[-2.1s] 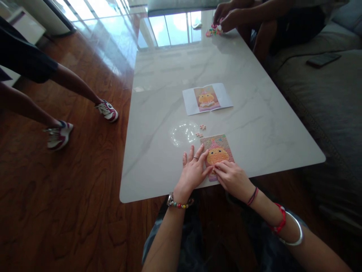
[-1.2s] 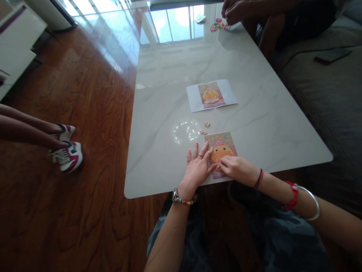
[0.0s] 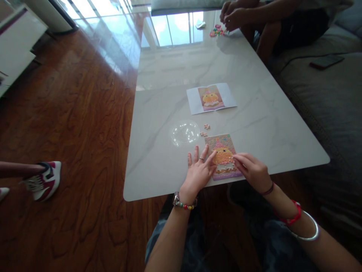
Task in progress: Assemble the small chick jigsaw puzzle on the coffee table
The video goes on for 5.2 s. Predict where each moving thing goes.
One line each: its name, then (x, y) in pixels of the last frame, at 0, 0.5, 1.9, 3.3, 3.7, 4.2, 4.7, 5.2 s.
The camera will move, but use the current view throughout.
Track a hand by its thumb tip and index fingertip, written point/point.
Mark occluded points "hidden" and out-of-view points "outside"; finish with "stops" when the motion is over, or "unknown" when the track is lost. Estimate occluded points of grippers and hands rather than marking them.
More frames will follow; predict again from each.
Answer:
small pink and white jigsaw piece: (233, 159) (234, 161) hidden (245, 140) stops
small pink and white jigsaw piece: (206, 126) (206, 126) (206, 126) (206, 126) (224, 129) (229, 141) (221, 157) (220, 166)
left hand: (215, 167)/(215, 152) (216, 162)/(216, 156) (197, 144)/(191, 136) (204, 148)/(204, 140) (204, 147)/(204, 140) (214, 148)/(215, 142) (220, 157)/(217, 156) (209, 157)/(210, 155)
right hand: (236, 163)/(229, 160) (237, 166)/(233, 164) (220, 128)/(219, 130) (247, 141)/(246, 141) (226, 131)/(224, 129) (231, 145)/(231, 144) (223, 162)/(219, 154) (226, 166)/(222, 165)

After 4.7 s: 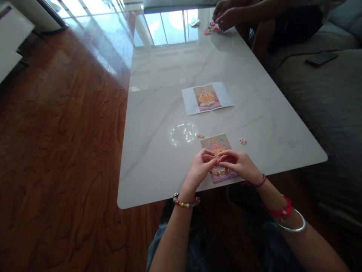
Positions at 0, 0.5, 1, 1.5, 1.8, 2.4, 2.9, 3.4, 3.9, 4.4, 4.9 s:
small pink and white jigsaw piece: (243, 141) (243, 141) (243, 141) (243, 141) (243, 141) (243, 141) (243, 141) (243, 141) (242, 140) (240, 144) (238, 148)
small pink and white jigsaw piece: (218, 159) (218, 169) (218, 169) (217, 169) (218, 170) (217, 170) (218, 170) (216, 170) (216, 170) hidden hidden
left hand: (218, 160)/(215, 159) (206, 159)/(207, 158) (208, 164)/(209, 161) (208, 165)/(210, 161) (208, 165)/(210, 161) (208, 165)/(210, 161) (208, 165)/(210, 161) (211, 163)/(210, 161) (210, 157)/(211, 157) (217, 171)/(219, 169) (217, 171)/(217, 168)
right hand: (221, 165)/(217, 156) (224, 168)/(220, 167) (223, 168)/(220, 168) (221, 166)/(215, 168) (220, 166)/(218, 168) (221, 168)/(219, 168) (220, 171)/(221, 170) (232, 161)/(231, 158) (245, 141)/(242, 136) (241, 145)/(239, 144) (240, 149)/(240, 147)

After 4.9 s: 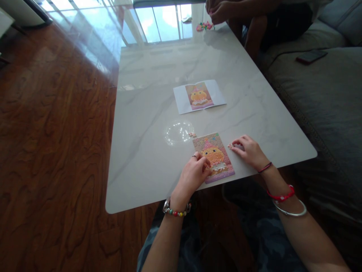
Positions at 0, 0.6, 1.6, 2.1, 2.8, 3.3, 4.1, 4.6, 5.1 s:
small pink and white jigsaw piece: (231, 147) (219, 166) (221, 164) (223, 158) (226, 157) (226, 160) (223, 165) (221, 167) (218, 167)
right hand: (232, 147)/(233, 146) (221, 168)/(220, 165) (223, 166)/(222, 166) (225, 161)/(220, 160) (228, 161)/(223, 157) (229, 161)/(227, 160) (226, 168)/(226, 169) (225, 168)/(226, 167) (220, 169)/(224, 166)

